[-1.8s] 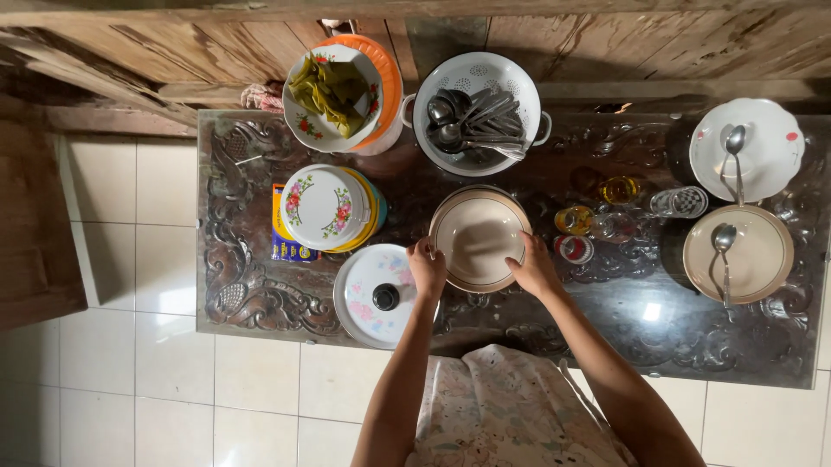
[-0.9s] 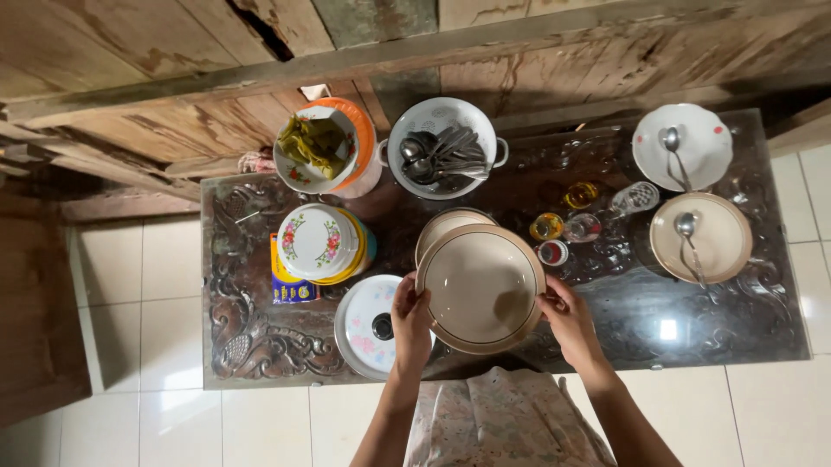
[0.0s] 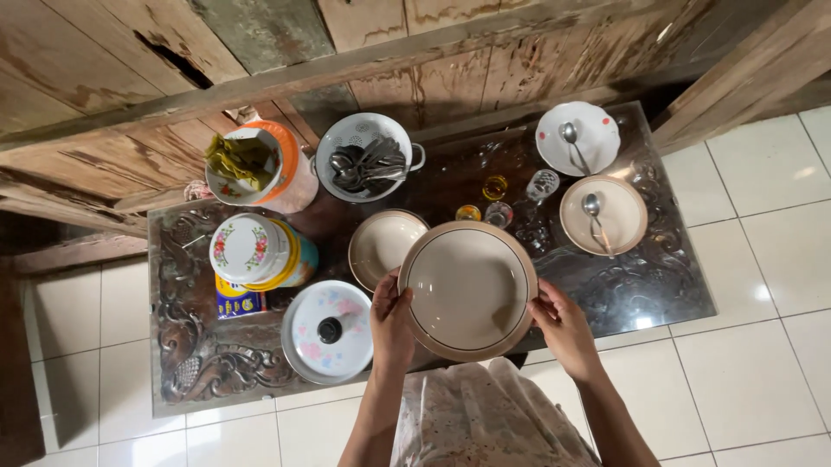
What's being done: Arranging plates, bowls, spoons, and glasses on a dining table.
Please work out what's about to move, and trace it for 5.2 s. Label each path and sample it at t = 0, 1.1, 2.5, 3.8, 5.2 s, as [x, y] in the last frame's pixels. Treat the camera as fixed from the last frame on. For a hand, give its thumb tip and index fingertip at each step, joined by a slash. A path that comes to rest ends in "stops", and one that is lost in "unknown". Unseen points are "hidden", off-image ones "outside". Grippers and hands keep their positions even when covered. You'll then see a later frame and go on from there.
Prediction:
beige plate with tan rim: [467, 291] [547, 278] [487, 122] [467, 136] [484, 155]
left hand: [409, 292]/[404, 271] [494, 281]/[488, 260] [453, 130]/[445, 119] [438, 149]/[429, 144] [455, 165]/[446, 157]
right hand: [529, 303]/[528, 278] [615, 287]/[607, 265] [529, 108]/[527, 99] [502, 176]/[480, 165] [521, 191]/[498, 176]

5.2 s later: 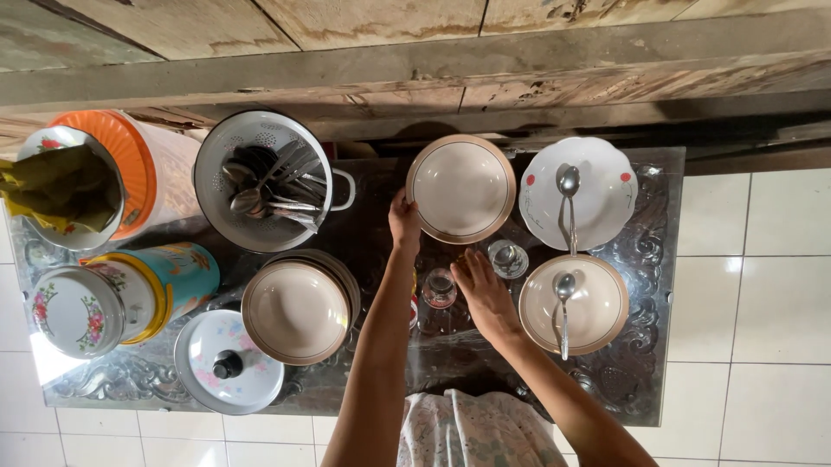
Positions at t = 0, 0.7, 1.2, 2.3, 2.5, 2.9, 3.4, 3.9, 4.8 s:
beige plate with tan rim: [461, 189] [478, 189] stops
left hand: [417, 201]/[410, 185] [440, 263]/[439, 243] [399, 339]/[403, 321] [329, 317]/[339, 287] [325, 325]/[336, 291] stops
right hand: [479, 286]/[455, 263] [485, 291]/[485, 255] [442, 358]/[434, 325] [296, 266]/[286, 245] [297, 234]/[288, 215] [289, 199]/[272, 177] [293, 186]/[293, 181] [302, 188]/[301, 180] [302, 184]/[307, 181]

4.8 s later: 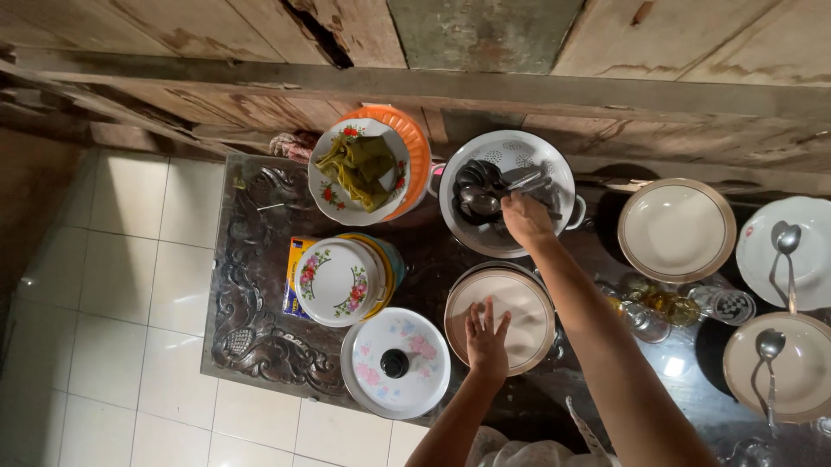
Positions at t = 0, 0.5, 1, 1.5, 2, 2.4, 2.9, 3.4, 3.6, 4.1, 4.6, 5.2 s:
metal spoon: hidden hidden hidden hidden hidden outside [728, 412] [703, 281] [678, 259] [662, 245] stops
bunch of metal spoons: [500, 205] [512, 207] [532, 296] [580, 437] outside outside [663, 443] [665, 403] [663, 404] [655, 402] [655, 408] [653, 412]
left hand: [492, 350]/[508, 311] [497, 344]/[507, 309] [515, 343]/[520, 309] [581, 447]/[600, 446] outside outside [669, 444]/[677, 438] [676, 409]/[682, 404] [669, 405]/[679, 403] [658, 401]/[668, 397] [660, 408]/[669, 404] [658, 412]/[667, 406]
right hand: [510, 206]/[511, 205] [527, 221]/[528, 220] [541, 321]/[546, 316] outside/[592, 452] outside outside [726, 440]/[721, 418] [702, 302]/[701, 283] [676, 276]/[672, 255] [662, 252]/[655, 243] [653, 258]/[650, 244] [663, 262]/[660, 248]

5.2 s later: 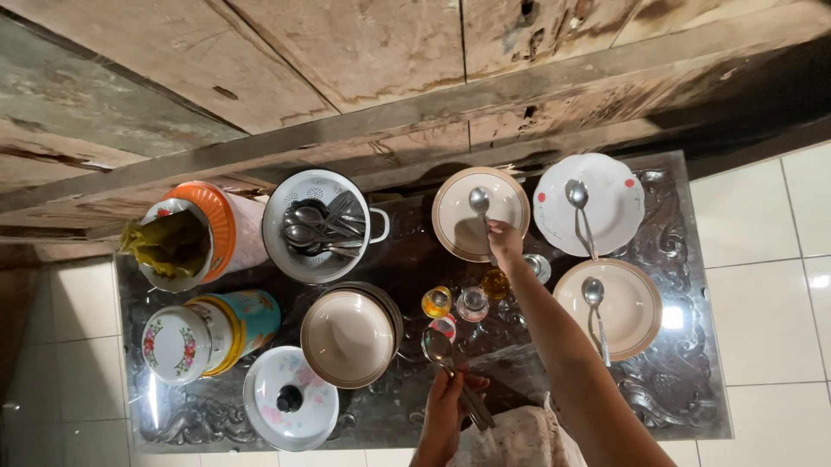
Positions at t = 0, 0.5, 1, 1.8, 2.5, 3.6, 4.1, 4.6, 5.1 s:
bunch of metal spoons: [453, 374] [462, 375] [467, 431] outside outside [524, 444] [454, 376] [348, 276] [341, 218]
left hand: [455, 373]/[467, 365] [465, 380]/[479, 375] [470, 445]/[483, 437] outside outside outside/[537, 452] [461, 422]/[467, 398] [349, 361]/[354, 342] [314, 333]/[321, 319]
right hand: [491, 234]/[489, 221] [492, 278]/[490, 257] [480, 434]/[472, 408] outside outside outside [451, 413]/[438, 399] [335, 290]/[330, 287] [341, 232]/[341, 235]

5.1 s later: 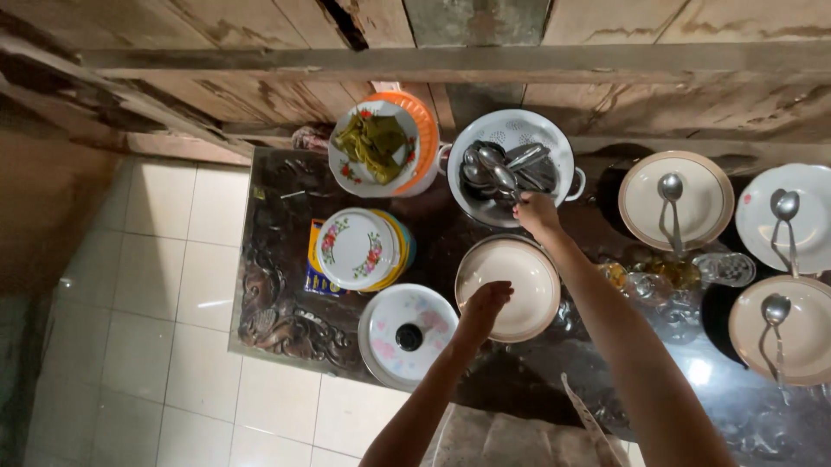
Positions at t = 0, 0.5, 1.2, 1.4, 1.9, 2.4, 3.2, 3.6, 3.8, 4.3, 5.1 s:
beige plate with tan rim: [508, 289] [508, 289] [508, 289] [505, 304] [498, 309] [514, 340] [615, 418] [688, 445] [706, 438] [688, 406] [677, 374]
left hand: [504, 297]/[510, 285] [477, 290]/[477, 275] [469, 308]/[450, 286] [470, 308]/[460, 291] [458, 310]/[462, 301] [463, 328]/[463, 317] [552, 396]/[551, 378] [622, 418]/[619, 396] [645, 414]/[637, 393] [633, 393]/[625, 376] [620, 364]/[619, 348]
right hand: [518, 203]/[514, 206] [524, 199]/[519, 183] [539, 316]/[559, 288] [536, 317]/[563, 289] [534, 318]/[553, 295] [573, 354]/[581, 336] [686, 436]/[683, 417] [766, 466]/[757, 448] [783, 457]/[775, 439] [755, 412]/[748, 395] [730, 384]/[729, 367]

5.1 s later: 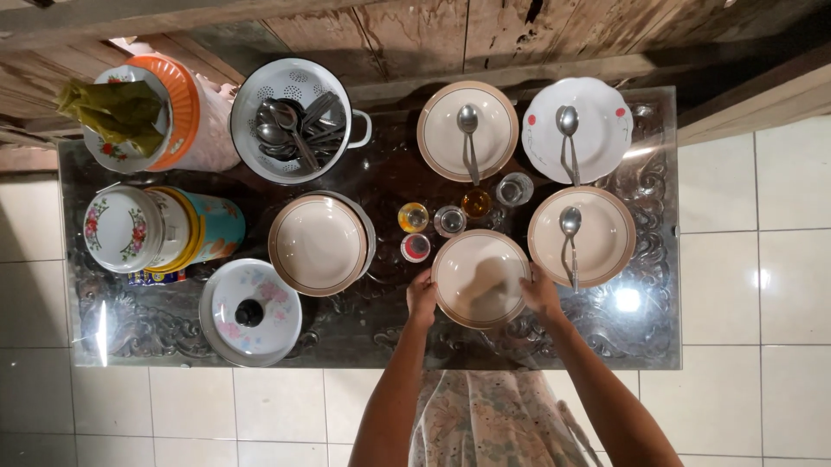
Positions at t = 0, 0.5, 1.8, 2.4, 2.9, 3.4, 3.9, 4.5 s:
beige plate with tan rim: [482, 279] [480, 280] [460, 272] stops
beige plate with tan rim: [318, 245] [318, 245] [323, 238] [327, 239] [326, 271] [303, 273] [297, 275] [315, 260]
cream plate with dark brown rim: hidden hidden hidden hidden [316, 219] [329, 228] [332, 239] [385, 248]
left hand: [438, 281]/[438, 266] [438, 282]/[437, 267] [295, 272]/[284, 267] [278, 260]/[277, 260] [278, 295]/[270, 291] [257, 304]/[251, 299] [251, 305]/[244, 300] [272, 286]/[264, 286]
right hand: [521, 278]/[524, 263] [520, 291]/[533, 269] [354, 251]/[354, 234] [354, 238]/[357, 215] [359, 237]/[365, 240] [352, 249]/[376, 253] [360, 255]/[366, 256] [418, 282]/[419, 277]

